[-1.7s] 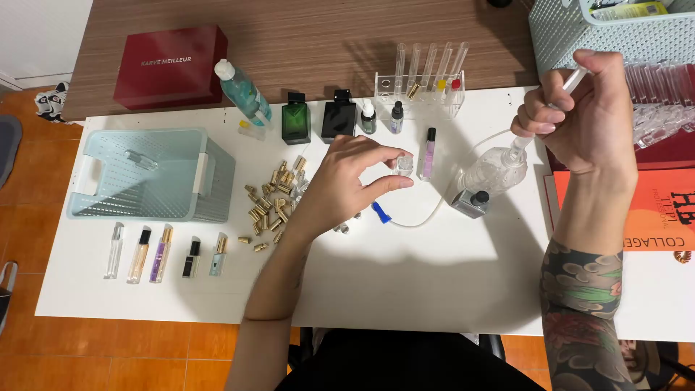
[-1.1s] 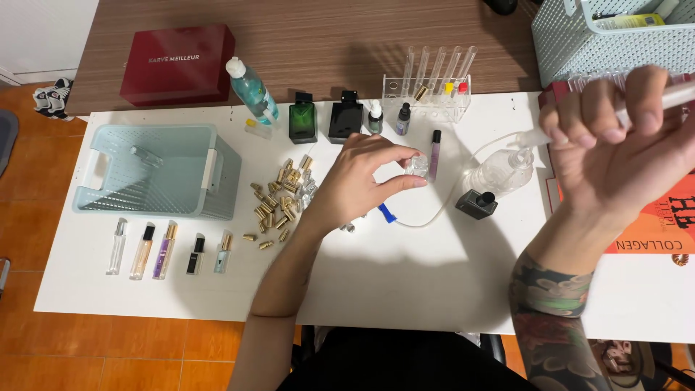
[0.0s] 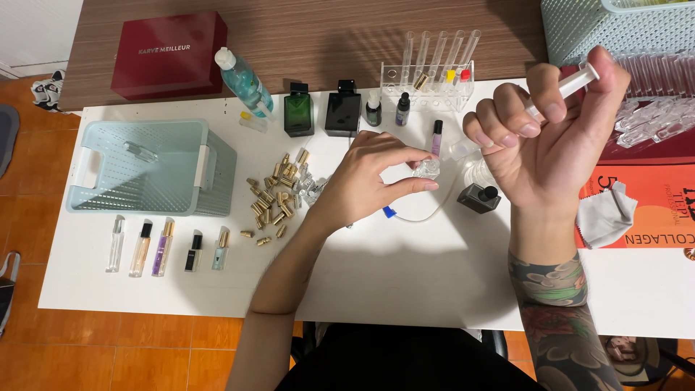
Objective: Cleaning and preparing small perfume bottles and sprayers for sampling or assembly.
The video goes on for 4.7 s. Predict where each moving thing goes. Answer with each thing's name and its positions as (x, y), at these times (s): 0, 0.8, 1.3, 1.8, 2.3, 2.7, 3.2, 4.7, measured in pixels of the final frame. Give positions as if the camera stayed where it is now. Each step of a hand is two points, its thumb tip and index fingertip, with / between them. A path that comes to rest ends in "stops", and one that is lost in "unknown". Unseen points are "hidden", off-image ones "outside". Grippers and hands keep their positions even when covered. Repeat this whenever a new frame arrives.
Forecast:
clear plastic syringe: (527, 112) (518, 111) (578, 100) (563, 106) (561, 105) (560, 108) (558, 106) (496, 116)
left hand: (432, 190)/(431, 162) (434, 190)/(431, 162) (428, 182)/(425, 150) (421, 183)/(415, 156) (423, 185)/(418, 155) (423, 184)/(417, 156) (424, 185)/(418, 158) (424, 189)/(422, 159)
right hand: (610, 60)/(557, 133) (595, 58)/(549, 127) (643, 56)/(598, 116) (607, 61)/(571, 112) (603, 61)/(572, 111) (604, 59)/(574, 109) (601, 60)/(577, 109) (553, 74)/(528, 136)

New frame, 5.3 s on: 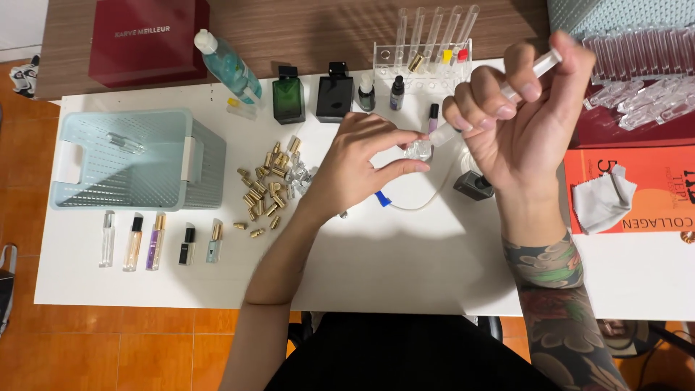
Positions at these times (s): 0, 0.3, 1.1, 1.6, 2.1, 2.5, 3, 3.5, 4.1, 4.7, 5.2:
clear plastic syringe: (496, 96) (490, 100) (475, 116) (480, 113) (425, 139) hidden hidden hidden hidden (405, 181) (405, 181)
clear glass perfume vial: (419, 150) (418, 151) (417, 154) (411, 153) (363, 127) (362, 122) (364, 128) (361, 122) (364, 122) (373, 124) (399, 138)
silver spray pump with dip tube: hidden hidden hidden hidden hidden hidden hidden hidden hidden (421, 119) (458, 119)
left hand: (426, 172)/(422, 141) (426, 172)/(418, 142) (425, 176)/(416, 146) (418, 175)/(411, 145) (379, 148)/(367, 112) (375, 143)/(363, 109) (377, 146)/(365, 116) (374, 139)/(361, 110) (377, 142)/(363, 110) (387, 146)/(375, 112) (408, 160)/(399, 128)
right hand: (570, 39)/(534, 107) (556, 46)/(527, 114) (517, 73)/(507, 92) (536, 97)/(529, 71) (414, 136)/(410, 111) (400, 169)/(397, 150) (396, 165)/(390, 158) (378, 173)/(373, 168) (359, 180)/(351, 167) (421, 131)/(417, 113) (452, 127)/(459, 106)

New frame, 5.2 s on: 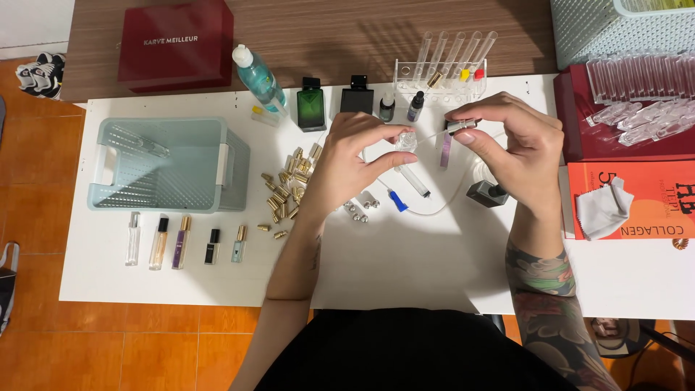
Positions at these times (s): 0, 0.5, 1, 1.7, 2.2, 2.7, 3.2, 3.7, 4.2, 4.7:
clear glass perfume vial: (405, 141) (414, 151) (418, 153) (420, 155) (422, 159) (423, 161) (424, 160) (423, 151) (465, 126) (480, 108)
silver spray pump with dip tube: (460, 125) (446, 135) (428, 148) (429, 150) (430, 150) (433, 152) (434, 151) (430, 143) (495, 98) (496, 83)
left hand: (413, 161)/(406, 132) (421, 170)/(417, 141) (422, 173)/(420, 141) (428, 175)/(419, 149) (432, 181)/(414, 158) (431, 183)/(415, 157) (433, 181)/(418, 157) (424, 167)/(416, 140) (409, 160)/(386, 167) (375, 132)/(358, 168)
right hand: (455, 132)/(462, 113) (446, 143)/(447, 123) (409, 171)/(412, 125) (433, 156)/(430, 118) (429, 157)/(447, 140) (430, 163)/(437, 134) (431, 160)/(430, 142) (426, 155)/(419, 137) (494, 112)/(469, 107) (505, 95)/(471, 89)

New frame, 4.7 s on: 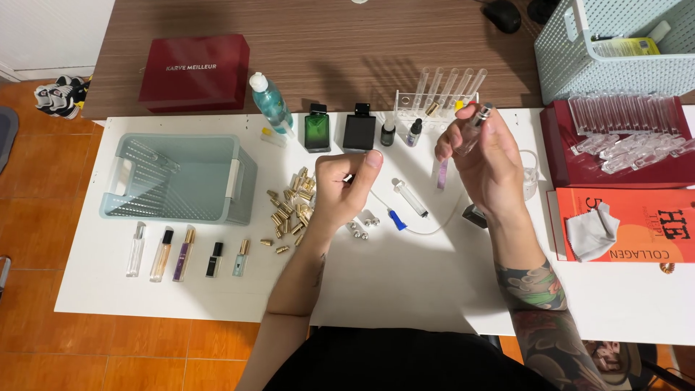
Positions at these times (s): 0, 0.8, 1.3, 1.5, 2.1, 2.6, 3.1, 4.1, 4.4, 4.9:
clear glass perfume vial: (470, 134) (474, 139) (477, 134) (480, 139) hidden hidden hidden hidden (406, 208) (399, 208)
silver spray pump with dip tube: (483, 113) (484, 119) (488, 117) (498, 116) hidden hidden hidden hidden (402, 204) (396, 206)
left hand: (378, 153)/(362, 186) (343, 143)/(346, 193) (341, 142)/(342, 191) (328, 137)/(336, 184) (336, 85)/(340, 139) (352, 83)/(350, 141) (261, 62)/(286, 59) (428, 54)/(396, 74) (438, 19)/(404, 45) unknown
right hand: (491, 123)/(462, 117) (499, 120)/(464, 118) (495, 127)/(474, 136) (503, 125)/(482, 125) (480, 142)/(489, 136) (485, 131)/(499, 126) (462, 145)/(480, 135) (439, 151)/(458, 157) (393, 203)/(417, 200) (391, 208)/(413, 205)

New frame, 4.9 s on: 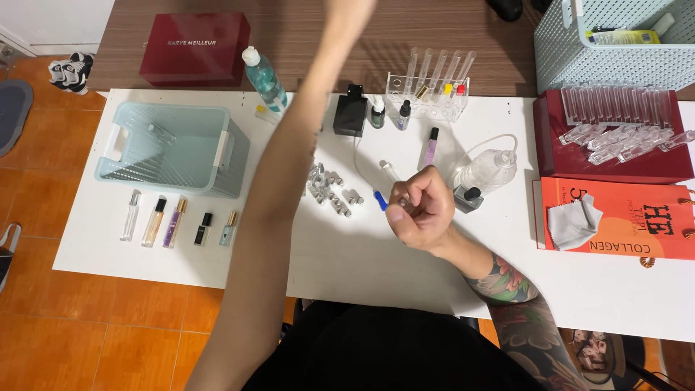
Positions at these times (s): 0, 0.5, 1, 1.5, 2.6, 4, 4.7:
clear glass perfume vial: (404, 203) hidden hidden hidden hidden (372, 128) (419, 178)
silver spray pump with dip tube: (401, 201) hidden hidden hidden hidden (373, 121) (431, 168)
silver metal cap: hidden hidden hidden hidden hidden (377, 208) (448, 154)
right hand: (396, 203)/(418, 201) (470, 139)/(484, 147) (497, 127)/(509, 136) (464, 154)/(482, 159) (462, 156)/(473, 158) (382, 219)/(378, 201) (463, 150)/(471, 148)

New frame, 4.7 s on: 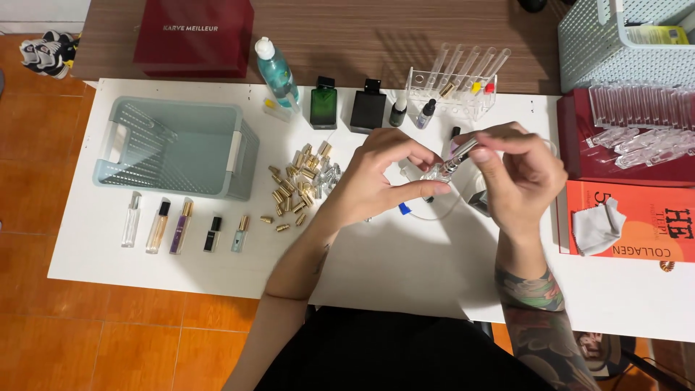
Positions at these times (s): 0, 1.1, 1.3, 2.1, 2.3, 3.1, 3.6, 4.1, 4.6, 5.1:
clear glass perfume vial: (435, 175) (434, 172) (439, 169) (423, 141) (425, 143) (440, 154) (452, 173) (416, 153) (413, 152) (414, 146)
silver metal cap: (465, 149) (441, 151) (447, 149) (423, 111) (424, 112) (440, 122) (457, 141) (415, 120) stops
light grey cleaning cloth: (597, 227) (597, 227) (597, 227) (597, 227) (602, 226) (607, 224) (484, 175) (467, 151) (468, 134) (477, 141)
left hand: (443, 194)/(431, 166) (439, 181)/(434, 159) (445, 188)/(438, 131) (441, 172)/(422, 90) (441, 172)/(423, 91) (453, 187)/(441, 103) (460, 214)/(465, 128) (432, 187)/(418, 102) (428, 182)/(413, 103) (426, 175)/(411, 98)
right hand: (481, 145)/(491, 143) (420, 186)/(452, 133) (424, 184)/(454, 131) (607, 235)/(618, 232) (593, 243)/(597, 242) (643, 225)/(635, 222) (516, 147)/(502, 149) (455, 155)/(467, 113) (480, 128)/(473, 128) (489, 130)/(477, 133)

